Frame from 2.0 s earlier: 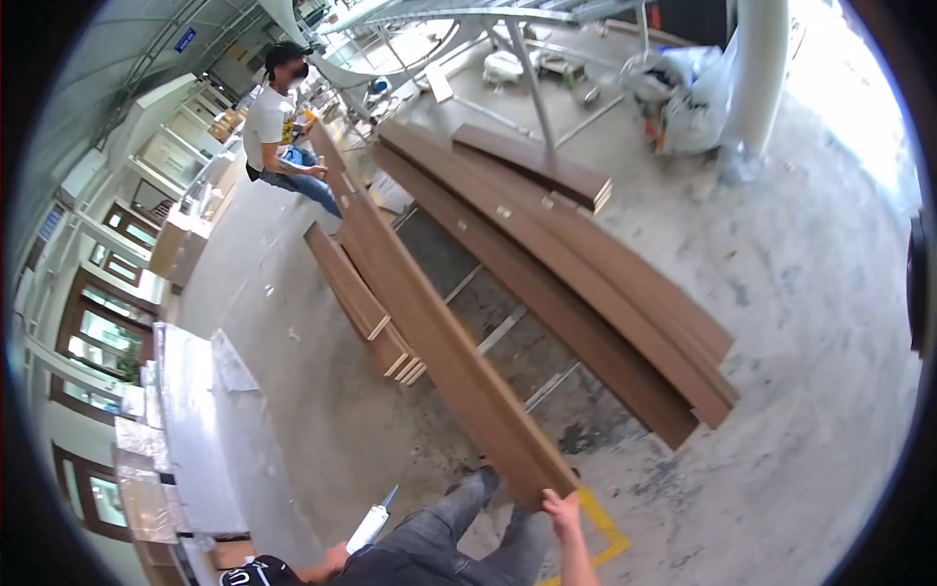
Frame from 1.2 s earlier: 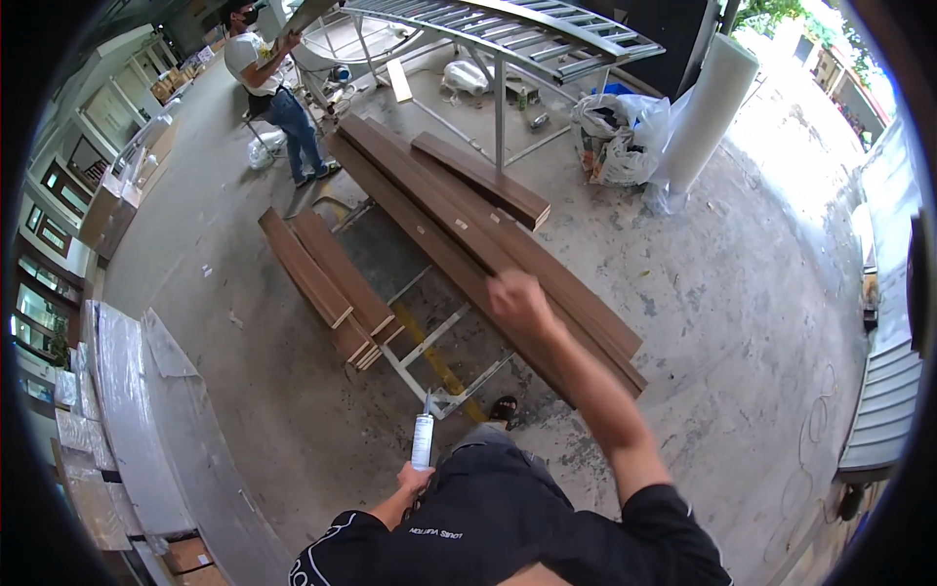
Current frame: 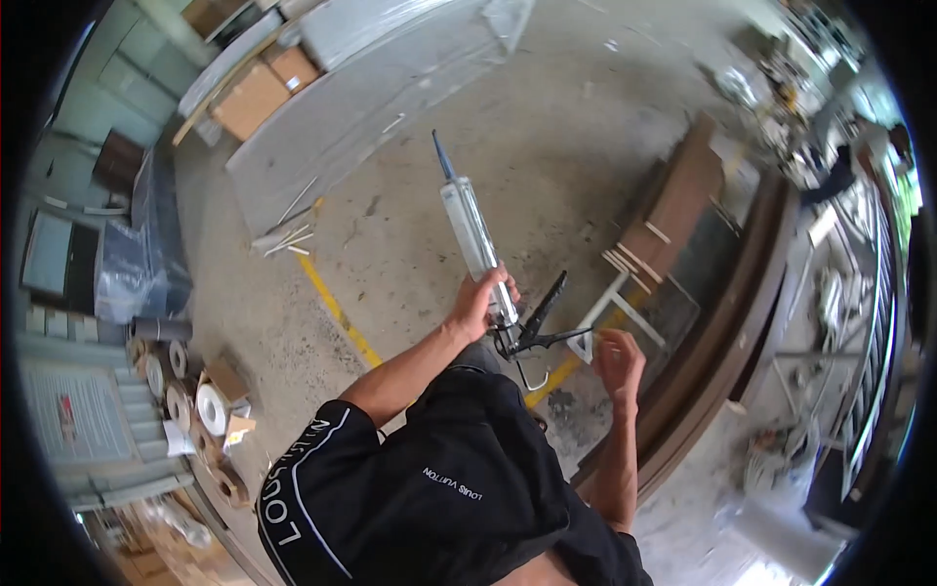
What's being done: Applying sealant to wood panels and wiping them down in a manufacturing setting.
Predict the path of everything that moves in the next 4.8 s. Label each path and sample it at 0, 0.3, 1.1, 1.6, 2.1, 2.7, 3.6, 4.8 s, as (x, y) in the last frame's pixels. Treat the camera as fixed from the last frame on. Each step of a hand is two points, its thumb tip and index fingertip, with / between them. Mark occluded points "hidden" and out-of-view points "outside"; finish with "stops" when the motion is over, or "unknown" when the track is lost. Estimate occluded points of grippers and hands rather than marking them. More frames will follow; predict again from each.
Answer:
caulking gun with sealant cartridge: (480, 256) (444, 197) (581, 5) (634, 4) (693, 13) (750, 28) (810, 92) (871, 189)
left hand: (504, 271)/(506, 274) (462, 200)/(469, 214) outside outside outside/(703, 2) (754, 18)/(757, 25) (815, 90)/(813, 95) (851, 169)/(846, 166)
right hand: (606, 344)/(608, 334) (520, 279)/(499, 243) (599, 61)/(594, 69) (659, 38)/(642, 42) (686, 44)/(687, 43) (752, 44)/(742, 44) (799, 82)/(800, 88) (858, 152)/(859, 160)

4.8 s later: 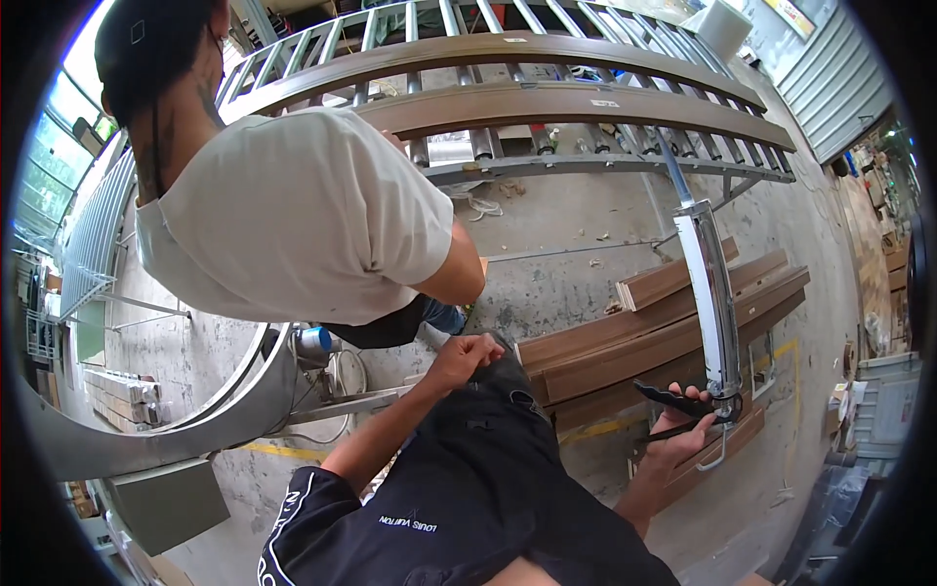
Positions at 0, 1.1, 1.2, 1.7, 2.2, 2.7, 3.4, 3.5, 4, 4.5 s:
caulking gun with sealant cartridge: (712, 308) (673, 153) (665, 146) (617, 120) (549, 108) (531, 94) (560, 82) (560, 82) (584, 92) (576, 93)
left hand: (489, 338)/(496, 355) (496, 111)/(472, 97) (525, 116)/(507, 98) (486, 115)/(474, 106) (402, 129)/(391, 120) (405, 129)/(395, 121) (463, 129)/(451, 112) (507, 133)/(499, 114) (361, 140)/(342, 130) (426, 120)/(409, 107)
right hand: (716, 415)/(704, 394) (731, 203)/(704, 198) (730, 202)/(703, 196) (707, 174)/(666, 165) (648, 150)/(611, 140) (634, 132)/(597, 124) (656, 124)/(616, 115) (649, 116)/(616, 117) (677, 140)/(638, 133) (661, 129)/(626, 133)

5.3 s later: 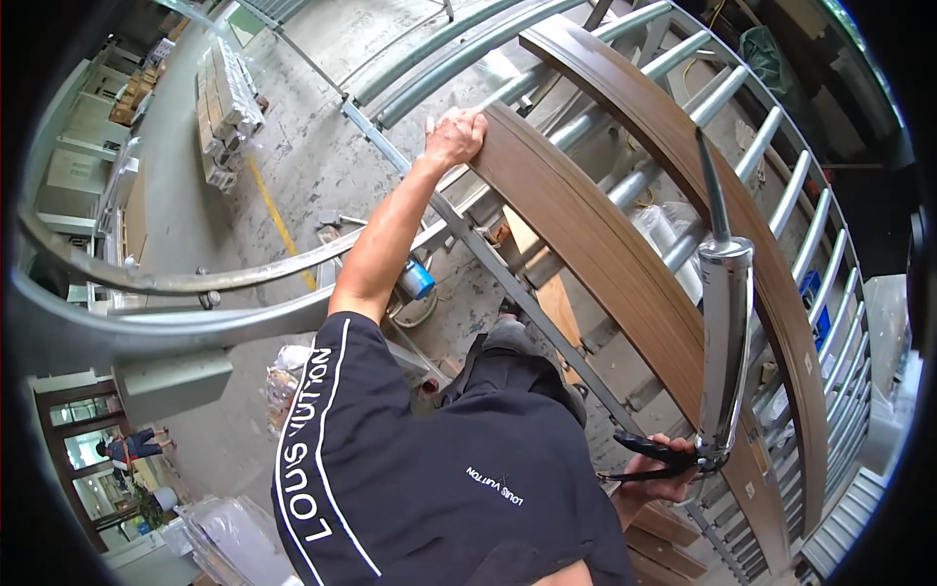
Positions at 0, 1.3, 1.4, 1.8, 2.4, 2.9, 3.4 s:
caulking gun with sealant cartridge: (725, 344) (706, 244) (700, 216) (652, 128) (702, 204) (761, 399) (684, 572)
long brown wood panel: (637, 293) (629, 285) (637, 295) (642, 300) (648, 327) stops
thin brown wood trim strip: (644, 255) (644, 255) (644, 255) (658, 259) (693, 265) (659, 287) (677, 245)
left hand: (483, 123)/(479, 108) (492, 129)/(496, 112) (495, 131)/(499, 111) (495, 132)/(506, 108) (535, 62)/(535, 65) (556, 125)/(572, 140) (591, 38)/(614, 47)
right hand: (686, 492)/(694, 447) (691, 398)/(672, 364) (684, 382)/(662, 341) (624, 333)/(617, 272) (605, 429)/(623, 344) (587, 529)/(619, 476) outside/(574, 584)

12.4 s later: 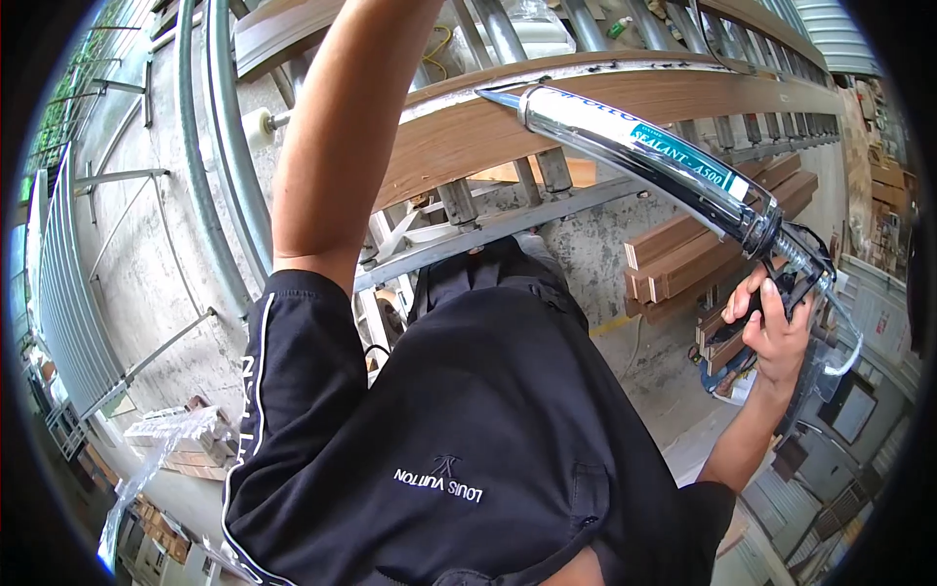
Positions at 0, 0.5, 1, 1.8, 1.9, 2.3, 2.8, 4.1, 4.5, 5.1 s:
caulking gun with sealant cartridge: (666, 164) (640, 151) (606, 155) (561, 146) (561, 146) (562, 148) (534, 147) (495, 251) (586, 251) (642, 188)
thin brown wood trim strip: hidden hidden outside (554, 38) (554, 37) (553, 38) (551, 40) (631, 62) stops
right hand: (754, 298)/(761, 269) (753, 285)/(755, 259) (735, 280)/(741, 230) (709, 251)/(708, 190) (708, 249)/(707, 189) (793, 245)/(730, 190) (790, 236)/(685, 188) (620, 290)/(603, 274) (699, 294)/(661, 265) (738, 224)/(697, 199)

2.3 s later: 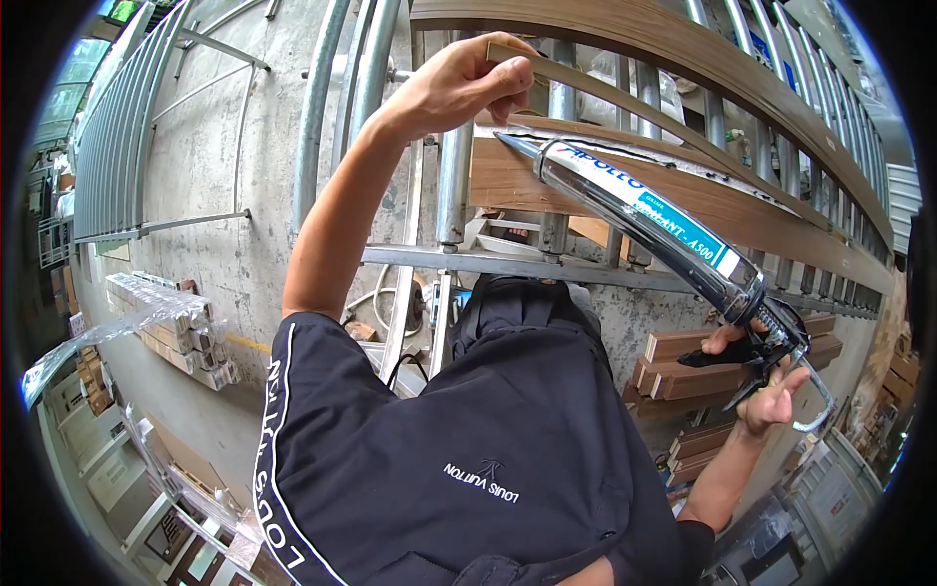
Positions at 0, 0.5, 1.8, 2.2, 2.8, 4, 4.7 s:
caulking gun with sealant cartridge: (662, 230) (655, 222) (549, 289) (636, 325) (705, 292) (436, 77) (437, 48)
thin brown wood trim strip: (688, 132) (686, 132) (740, 183) (740, 183) (740, 183) (740, 183) (664, 152)
left hand: (529, 70)/(534, 66) (527, 68)/(532, 64) (496, 95)/(500, 69) (533, 16)/(532, 2) (632, 287)/(625, 291) (382, 58)/(392, 77) (529, 179)/(520, 166)
right hand: (804, 388)/(773, 324) (808, 377)/(745, 307) (636, 372)/(630, 351) (708, 402)/(686, 365) (764, 356)/(739, 321) (597, 68)/(573, 69) (596, 111)/(589, 102)

